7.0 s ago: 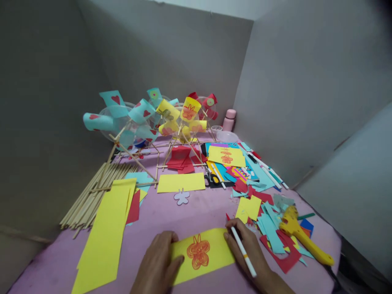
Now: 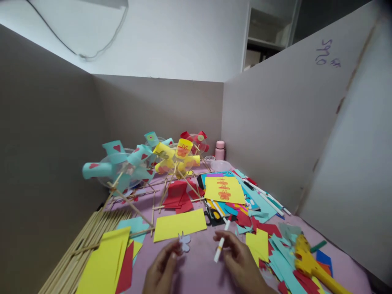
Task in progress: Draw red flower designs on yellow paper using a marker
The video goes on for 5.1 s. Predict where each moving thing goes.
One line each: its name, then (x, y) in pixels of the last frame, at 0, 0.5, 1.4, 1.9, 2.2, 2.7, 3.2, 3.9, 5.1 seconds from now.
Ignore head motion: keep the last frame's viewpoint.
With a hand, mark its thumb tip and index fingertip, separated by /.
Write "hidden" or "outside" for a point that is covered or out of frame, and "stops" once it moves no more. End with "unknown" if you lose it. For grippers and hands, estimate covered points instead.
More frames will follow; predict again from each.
blank yellow paper rectangle: (180, 225) (180, 225) (184, 217) (209, 233) (221, 237) (205, 238) (197, 245) (210, 259) (215, 263)
white marker with red tip: (222, 241) (220, 252) (226, 250) (244, 240) (252, 228) (246, 225) (241, 238) (237, 239) hidden
left hand: (174, 246)/(173, 238) (164, 238)/(158, 230) (160, 234)/(156, 228) (174, 267)/(182, 258) (179, 278)/(182, 269) (173, 250)/(178, 256) (189, 255)/(194, 269) (201, 261)/(203, 269) (186, 267)/(182, 281)
right hand: (226, 253)/(216, 236) (221, 263)/(217, 261) (221, 257)/(220, 257) (232, 242)/(232, 236) (237, 237)/(244, 235) (233, 233)/(239, 235) (226, 251)/(232, 248) (223, 251)/(233, 252) unknown

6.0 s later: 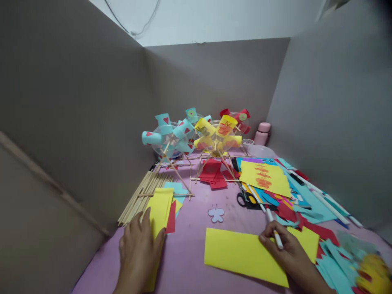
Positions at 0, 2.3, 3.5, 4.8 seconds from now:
blank yellow paper rectangle: (245, 255) (239, 198) (251, 199) (238, 217)
white marker with red tip: (274, 229) (253, 233) stops
left hand: (160, 226)/(150, 211) (228, 210)/(230, 206) (239, 203)/(245, 190) (234, 205)/(235, 209)
right hand: (260, 235)/(266, 241) (251, 198)/(244, 210) (249, 203)/(254, 216) (255, 194)/(255, 208)

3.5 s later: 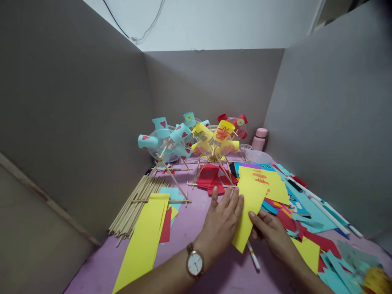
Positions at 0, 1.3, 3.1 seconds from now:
blank yellow paper rectangle: (249, 208) (235, 227) (208, 214)
left hand: (237, 212)/(243, 198) (232, 214)/(233, 219) (211, 205)/(208, 204)
right hand: (247, 212)/(252, 226) (253, 203)/(253, 217) unknown

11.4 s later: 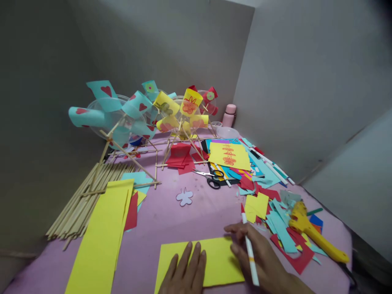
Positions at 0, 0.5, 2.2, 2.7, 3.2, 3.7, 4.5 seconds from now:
blank yellow paper rectangle: (202, 263) (200, 268) (210, 245) (206, 243) (205, 257) (203, 259) (206, 255)
white marker with red tip: (249, 247) (248, 277) (250, 219) (268, 247) (246, 279) (244, 278) (242, 236)
left hand: (191, 276)/(205, 257) (158, 292)/(177, 269) unknown
right hand: (234, 248)/(234, 240) (242, 271)/(225, 263) (230, 210)/(234, 219) (242, 231)/(247, 246) (232, 287)/(226, 272) outside/(226, 281) (230, 236)/(234, 229)

